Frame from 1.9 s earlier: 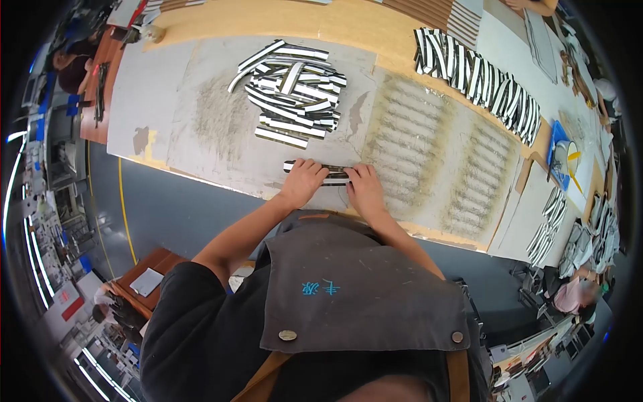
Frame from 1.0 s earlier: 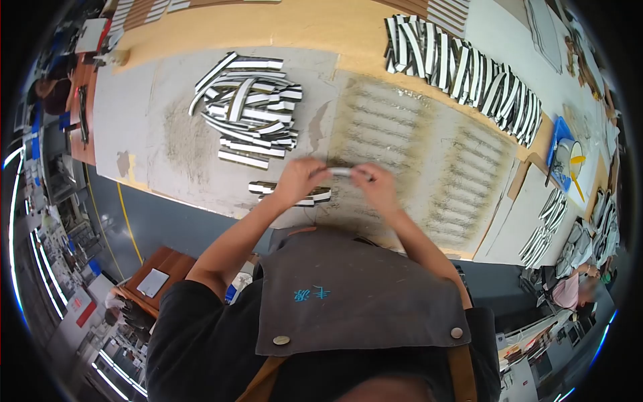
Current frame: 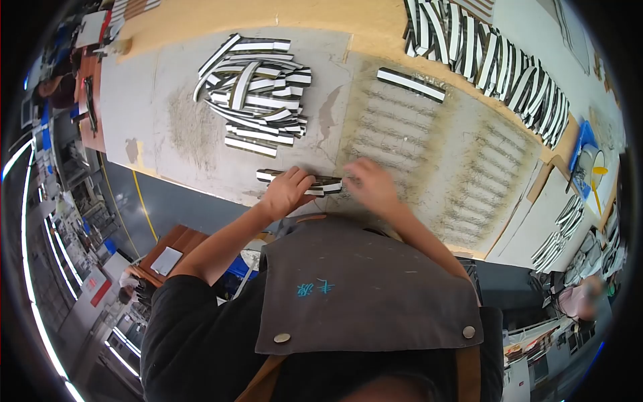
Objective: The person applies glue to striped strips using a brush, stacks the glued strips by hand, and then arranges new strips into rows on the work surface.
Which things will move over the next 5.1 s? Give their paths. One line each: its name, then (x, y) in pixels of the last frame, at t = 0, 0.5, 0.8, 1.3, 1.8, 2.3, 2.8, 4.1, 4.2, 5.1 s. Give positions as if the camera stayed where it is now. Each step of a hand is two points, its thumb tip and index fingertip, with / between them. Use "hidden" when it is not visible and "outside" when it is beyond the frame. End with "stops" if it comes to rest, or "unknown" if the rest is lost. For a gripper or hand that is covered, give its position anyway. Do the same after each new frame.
black-and-white striped strip: (313, 187) (318, 188) (373, 140) (403, 98) stops
black-and-white striped strip: hidden hidden hidden hidden (314, 189) (393, 135) (403, 114) stops
left hand: (313, 192)/(313, 183) (313, 195)/(314, 187) (338, 138)/(341, 132) (371, 93)/(366, 91) (310, 198)/(312, 192) (366, 127)/(365, 120) (345, 144)/(347, 135) (374, 123)/(369, 113) (353, 147)/(350, 136) (388, 154)/(390, 122)
right hand: (348, 180)/(348, 170) (332, 191)/(333, 187) (404, 139)/(400, 143) (434, 107)/(442, 113) (338, 188)/(340, 183) (411, 142)/(410, 153) (424, 122)/(431, 136) (426, 131)/(432, 141) (431, 132)/(436, 138) (401, 147)/(418, 125)

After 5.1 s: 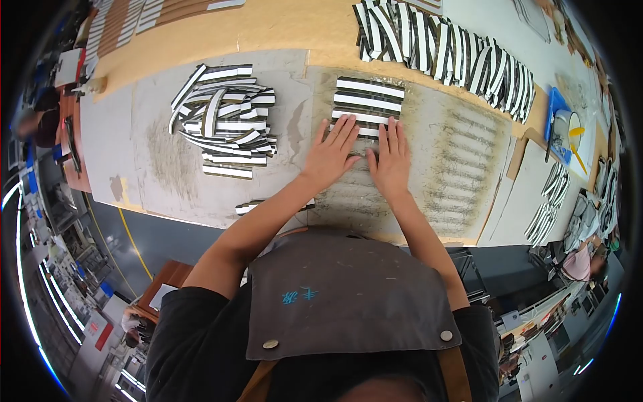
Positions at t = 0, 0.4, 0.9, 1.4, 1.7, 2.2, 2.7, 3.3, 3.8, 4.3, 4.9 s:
black-and-white striped strip: hidden hidden hidden hidden (289, 204) (361, 158) (357, 147) stops
black-and-white striped strip: hidden hidden hidden hidden (287, 207) (358, 160) (338, 160) (354, 176) (360, 166) stops
left hand: (358, 158)/(355, 127) (357, 168)/(358, 137) (355, 168)/(358, 138) (296, 212)/(297, 202) (299, 211)/(299, 207) (340, 158)/(339, 153) (315, 161)/(314, 147) (334, 175)/(336, 169) (341, 163)/(340, 154) (342, 183)/(348, 156) (338, 191)/(344, 167)
right hand: (370, 150)/(383, 126) (370, 163)/(380, 138) unknown

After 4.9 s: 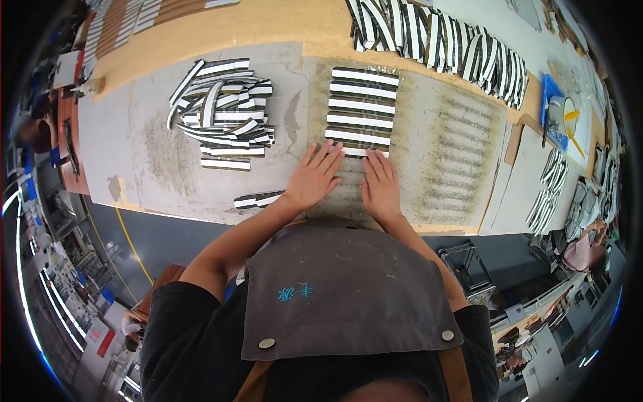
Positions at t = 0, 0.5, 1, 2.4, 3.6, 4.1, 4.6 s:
black-and-white striped strip: hidden (282, 196) (283, 200) (355, 164) stops
black-and-white striped strip: hidden hidden hidden (270, 201) (352, 178) stops
left hand: (337, 179)/(342, 154) (281, 205)/(283, 191) (282, 208)/(287, 203) (284, 205)/(285, 197) (341, 201)/(344, 177) (313, 204)/(314, 183) (292, 210)/(290, 206)
right hand: (366, 180)/(364, 157) outside (312, 210)/(312, 198) (309, 203)/(311, 193) (379, 178)/(383, 182) (352, 199)/(352, 197) (300, 211)/(301, 203)

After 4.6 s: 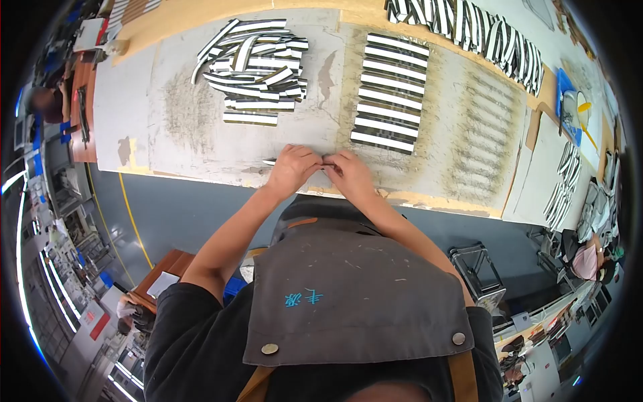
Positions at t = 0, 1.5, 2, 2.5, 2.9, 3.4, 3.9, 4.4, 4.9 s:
black-and-white striped strip: (299, 162) (379, 155) stops
black-and-white striped strip: (297, 164) (376, 170) stops
bunch of striped strips: (244, 51) (244, 51) (244, 51) (238, 54) (237, 55) (240, 48) (455, 97) (522, 190) (529, 174)
black-and-white striped strip: hidden hidden hidden hidden hidden hidden hidden (527, 174) (525, 148)
left hand: (319, 167)/(318, 163) (341, 156)/(335, 148) (260, 73)/(247, 26) (235, 75)/(259, 41) (230, 68)/(256, 40) (197, 69)/(207, 39) (417, 94)/(449, 67) (515, 193)/(532, 181) (525, 148)/(530, 145)
right hand: (328, 169)/(329, 161) (405, 174)/(413, 169) (408, 176)/(411, 171) (410, 198)/(412, 192) (398, 214)/(401, 208) (409, 224)/(411, 217) (474, 201)/(473, 194) (534, 201)/(534, 199) (531, 145)/(527, 143)

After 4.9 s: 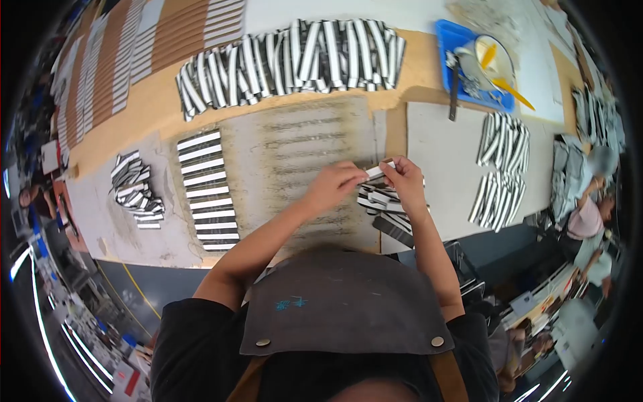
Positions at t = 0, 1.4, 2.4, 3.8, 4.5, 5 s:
bunch of striped strips: (388, 201) (388, 201) (388, 201) (397, 213) (390, 206) (390, 206)
black-and-white striped strip: (374, 173) (310, 116) stops
black-and-white striped strip: hidden (380, 175) (311, 132) stops
black-and-white striped strip: hidden hidden hidden (397, 200) (392, 188) (314, 147)
left hand: (357, 181)/(365, 174) (358, 166)/(354, 164) (312, 162)/(313, 139) (387, 205)/(389, 195) (381, 195)/(380, 188) (290, 149)/(287, 147)
right hand: (382, 165)/(381, 163) (392, 177)/(392, 169) (331, 127)/(344, 135) (407, 208)/(405, 196) (404, 191)/(406, 186) (338, 142)/(343, 138)

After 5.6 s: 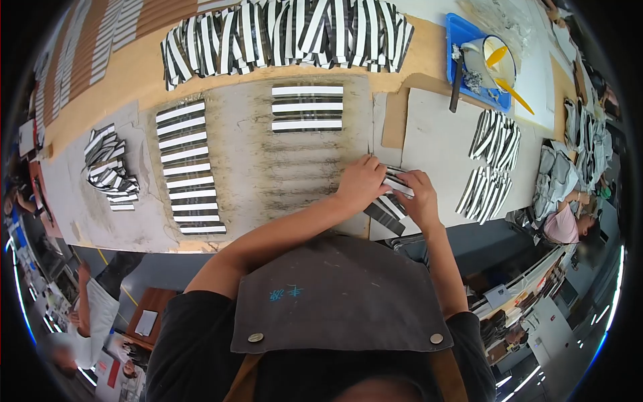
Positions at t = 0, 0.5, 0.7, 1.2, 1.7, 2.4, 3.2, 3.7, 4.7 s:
bunch of striped strips: (391, 197) (382, 199) (382, 199) (383, 195) (394, 203) (394, 203) (379, 188) (405, 181) (411, 174)
black-and-white striped strip: (390, 182) (351, 164) (309, 144) (306, 139) stops
black-and-white striped strip: hidden hidden hidden (387, 174) (388, 171) (317, 170) (307, 155) stops
black-and-white striped strip: hidden hidden hidden hidden hidden hidden (375, 188) (382, 188) (309, 173)
left hand: (387, 183)/(381, 175) (320, 164)/(316, 164) (279, 150)/(280, 145) (356, 176)/(356, 166) (380, 171)/(380, 170) (288, 173)/(286, 166) (337, 178)/(337, 171) (363, 184)/(364, 180) (284, 171)/(282, 169)
right hand: (398, 190)/(402, 177) (376, 167)/(379, 164) (334, 144)/(344, 146) (389, 189)/(398, 168) (402, 182)/(400, 168) (338, 165)/(339, 158) (387, 176)/(388, 160) (406, 171)/(414, 155) (382, 182)/(381, 165)

